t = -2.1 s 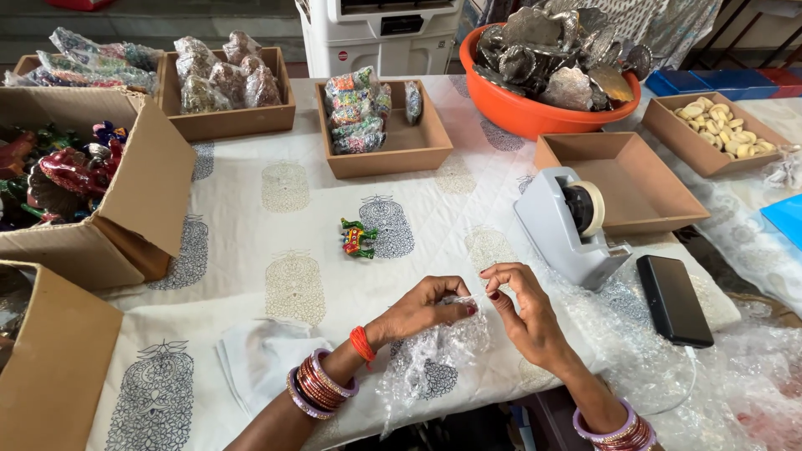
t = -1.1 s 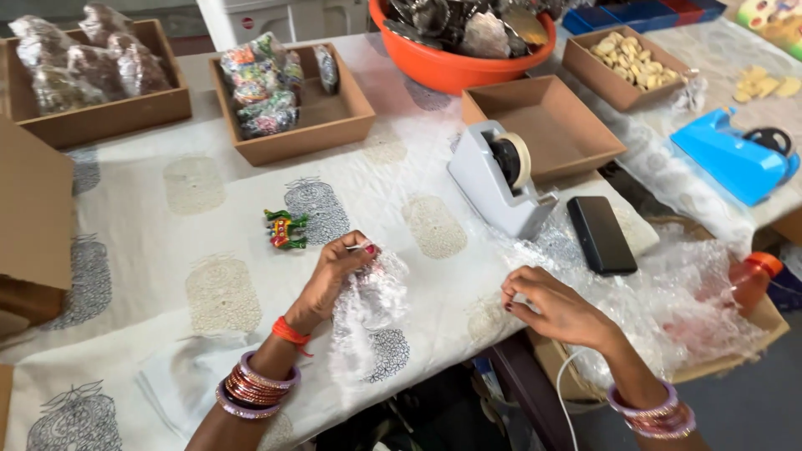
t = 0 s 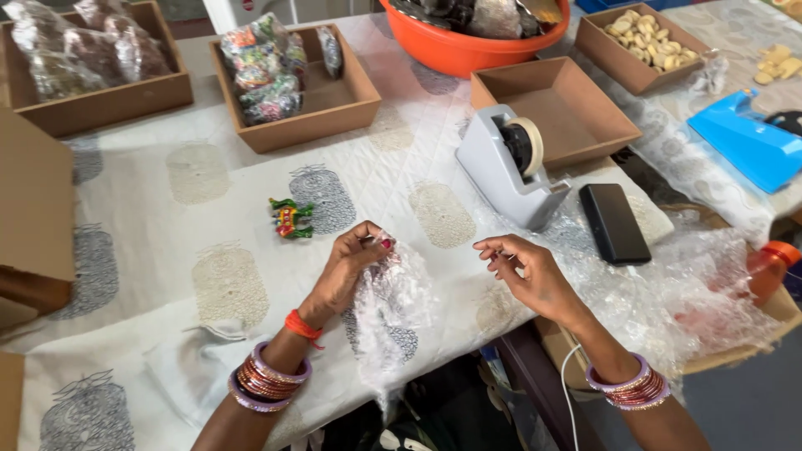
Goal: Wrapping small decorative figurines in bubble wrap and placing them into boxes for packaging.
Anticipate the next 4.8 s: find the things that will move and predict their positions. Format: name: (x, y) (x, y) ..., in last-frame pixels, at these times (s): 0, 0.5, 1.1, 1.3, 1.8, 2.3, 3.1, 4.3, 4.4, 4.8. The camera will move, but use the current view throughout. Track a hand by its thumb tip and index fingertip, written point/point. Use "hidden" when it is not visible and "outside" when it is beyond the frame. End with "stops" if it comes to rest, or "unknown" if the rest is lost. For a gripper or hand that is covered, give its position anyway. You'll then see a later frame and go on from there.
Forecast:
clear bubble wrap sheet: (391, 313) (388, 306) (432, 301) (416, 277) (421, 297) (403, 308) (375, 275) (369, 280) stops
left hand: (384, 247)/(384, 245) (381, 243)/(380, 239) (399, 271)/(402, 261) (391, 265)/(395, 250) (401, 278)/(408, 262) (409, 283)/(419, 258) (373, 249)/(389, 233) (379, 253)/(393, 245) (385, 260)/(392, 249) (375, 251)/(373, 245)
right hand: (497, 257)/(479, 246) (418, 289)/(414, 253) (451, 231)/(445, 212) (455, 223)/(451, 213) (447, 227)/(440, 217) (416, 238)/(411, 202) (403, 264)/(404, 263) (402, 255)/(402, 245) (406, 251)/(406, 242) (402, 237)/(403, 233)

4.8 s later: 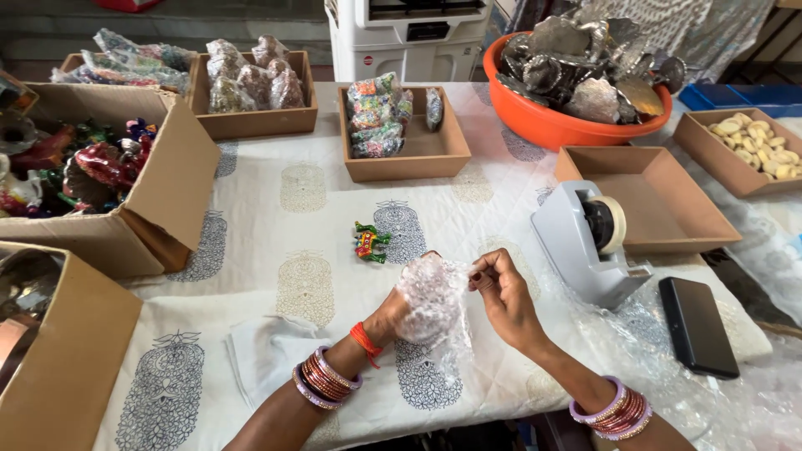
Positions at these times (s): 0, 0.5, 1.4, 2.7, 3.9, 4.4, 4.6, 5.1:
clear bubble wrap sheet: (434, 303) (365, 243) (342, 242) (361, 257) (337, 267) (262, 281) (262, 290) (303, 291)
left hand: (446, 282)/(445, 276) (373, 230)/(382, 230) (353, 235)/(364, 235) (387, 255)/(378, 230) (347, 261)/(352, 247) (301, 292)/(310, 263) (302, 296)/(312, 269) (340, 293)/(346, 276)
right hand: (474, 275)/(476, 271) (407, 231)/(406, 230) (376, 245)/(372, 222) (402, 241)/(396, 238) (434, 221)/(428, 220) (533, 369)/(522, 366) (550, 402)/(550, 407) (584, 421)/(585, 408)

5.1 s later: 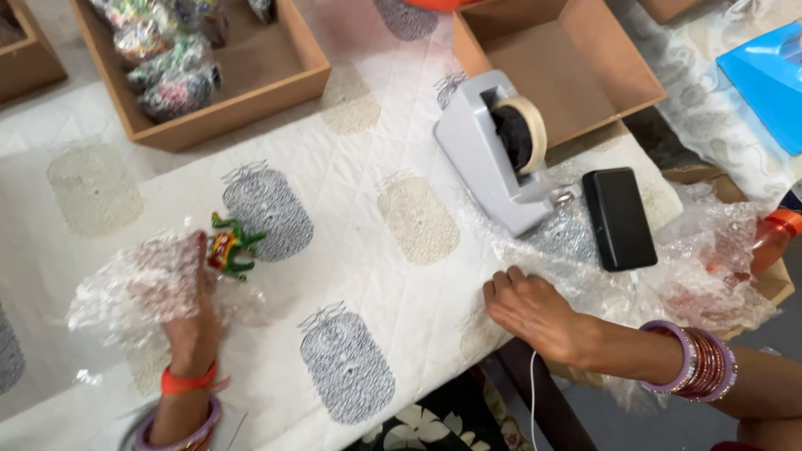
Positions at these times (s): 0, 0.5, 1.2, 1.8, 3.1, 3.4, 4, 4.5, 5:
clear bubble wrap sheet: (150, 286) (204, 234) (211, 256) (218, 256) (224, 236) (236, 216) (237, 218) (224, 231) (272, 230)
small green painted elephant figurine: (231, 247) (231, 247) (231, 247) (231, 247) (231, 247) (231, 247) (231, 247) (245, 248) (257, 249)
left hand: (207, 266)/(204, 243) (235, 241)/(228, 214) (236, 270)/(228, 244) (240, 259)/(231, 232) (183, 202)/(203, 188) (148, 212)/(157, 197) (167, 215)/(177, 214) (178, 215)/(187, 213) (216, 216)/(219, 216)
right hand: (506, 308)/(505, 295) (520, 243)/(497, 220) (497, 292)/(488, 273) (524, 303)/(490, 285) (231, 199)/(230, 192) (238, 147)/(233, 145) (263, 157)/(250, 144) (236, 223)/(181, 187) (276, 212)/(264, 202)

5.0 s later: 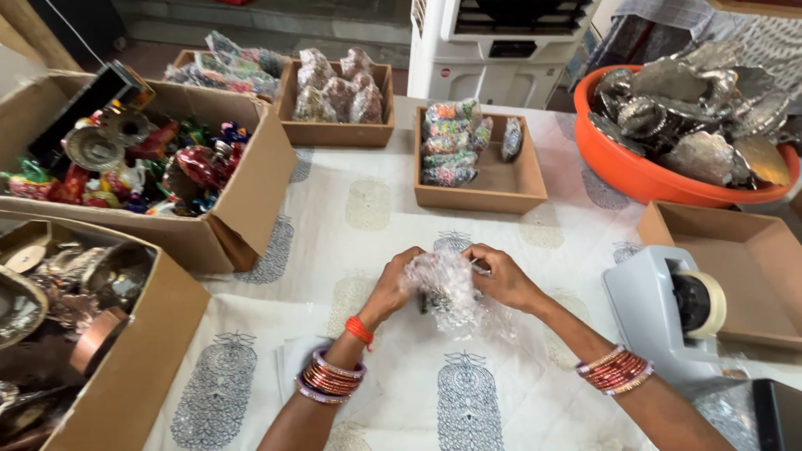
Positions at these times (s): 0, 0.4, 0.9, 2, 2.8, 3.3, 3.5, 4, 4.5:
clear bubble wrap sheet: (454, 291) (467, 296) (480, 298) (474, 301) (482, 305) (474, 303) (471, 305) (468, 310) (485, 309)
small green painted elephant figurine: (436, 298) (458, 295) (471, 298) (470, 297) (475, 296) (475, 303) (474, 307) (473, 305) (468, 293)
left hand: (430, 263)/(427, 264) (446, 265)/(453, 267) (429, 266)/(443, 267) (434, 267)/(438, 264) (448, 286)/(450, 267) (448, 291)/(451, 261) (448, 296)/(453, 264) (420, 264)/(426, 237) (462, 305)/(464, 277)
right hand: (462, 280)/(458, 270) (494, 290)/(486, 275) (517, 272)/(513, 262) (495, 284)/(502, 263) (511, 291)/(508, 264) (502, 316)/(500, 283) (497, 322)/(493, 282) (498, 321)/(488, 290) (508, 304)/(504, 271)

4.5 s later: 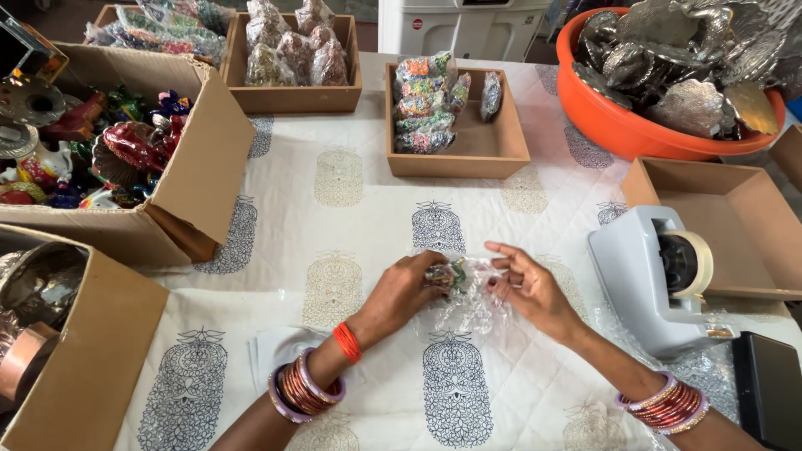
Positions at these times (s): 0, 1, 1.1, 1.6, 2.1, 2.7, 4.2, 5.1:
clear bubble wrap sheet: (466, 294) (431, 268) (430, 268) (428, 285) (426, 281) (426, 281) (429, 294) (442, 297)
small green painted elephant figurine: (447, 276) (425, 250) (424, 251) (417, 270) (416, 264) (408, 262) (414, 264) (426, 273)
left hand: (441, 292)/(442, 262) (413, 259)/(414, 238) (412, 256)/(416, 238) (409, 253)/(418, 240) (404, 255)/(412, 239) (406, 255)/(413, 235) (418, 289)/(428, 242) (431, 304)/(441, 253)
right hand: (491, 289)/(486, 251) (462, 266)/(466, 243) (464, 261)/(464, 233) (449, 263)/(439, 231) (441, 286)/(450, 220) (473, 271)/(449, 269) (471, 304)/(462, 300) (488, 309)/(480, 301)

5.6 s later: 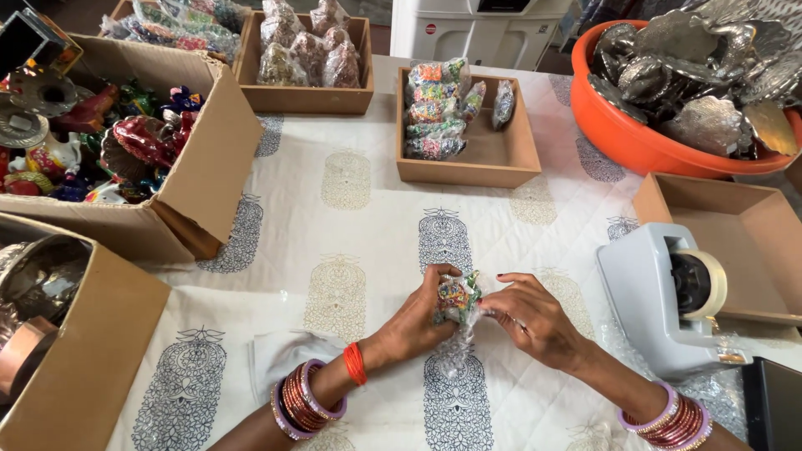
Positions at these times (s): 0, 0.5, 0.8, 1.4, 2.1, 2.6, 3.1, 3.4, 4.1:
clear bubble wrap sheet: (459, 316) (471, 320) (479, 322) (474, 302) (474, 282) (476, 291) (477, 292) (475, 288) (473, 284)
small green painted elephant figurine: (456, 296) (466, 301) (470, 300) (467, 290) (475, 275) (472, 283) (467, 282) (462, 280) (454, 276)
left hand: (452, 326)/(454, 271) (484, 374)/(470, 272) (494, 374)/(468, 265) (446, 288)/(468, 279) (402, 247)/(410, 223) (470, 297)/(469, 269) (462, 293)/(464, 271) (462, 292)/(462, 271) (457, 286)/(453, 263)
right hand: (490, 318)/(486, 306) (491, 305)/(489, 291) (488, 299)/(492, 289) (495, 298)/(493, 271) (498, 282)/(493, 267) (496, 288)/(487, 274) (514, 312)/(490, 253) (502, 305)/(493, 273) (520, 280)/(506, 285)

